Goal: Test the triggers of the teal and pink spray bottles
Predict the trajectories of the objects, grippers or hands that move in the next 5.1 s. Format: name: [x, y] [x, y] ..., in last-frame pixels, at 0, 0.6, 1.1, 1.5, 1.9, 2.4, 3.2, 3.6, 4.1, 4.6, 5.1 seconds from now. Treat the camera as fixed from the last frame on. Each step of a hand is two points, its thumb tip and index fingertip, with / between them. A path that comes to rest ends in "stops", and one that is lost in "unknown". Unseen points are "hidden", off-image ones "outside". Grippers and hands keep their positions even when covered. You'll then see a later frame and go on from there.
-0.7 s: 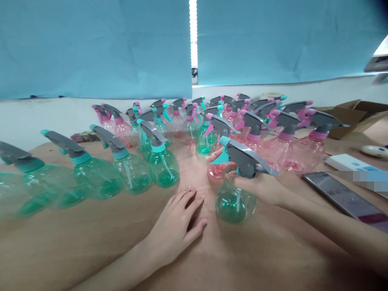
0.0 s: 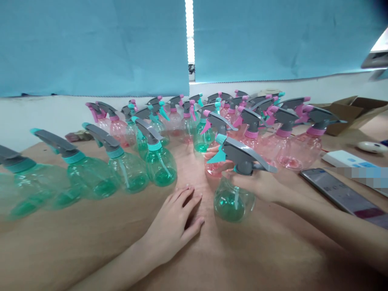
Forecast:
right hand: [226, 175]/[215, 170] [222, 176]/[209, 174] [223, 177]/[216, 175] [224, 177]/[219, 174] [222, 176]/[215, 178] [225, 180]/[222, 178] [224, 176]/[222, 185] [221, 176]/[202, 163] stops

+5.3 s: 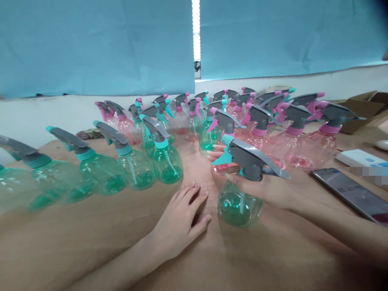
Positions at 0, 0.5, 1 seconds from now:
right hand: [227, 176]/[209, 161] [229, 177]/[209, 157] [232, 174]/[233, 184]

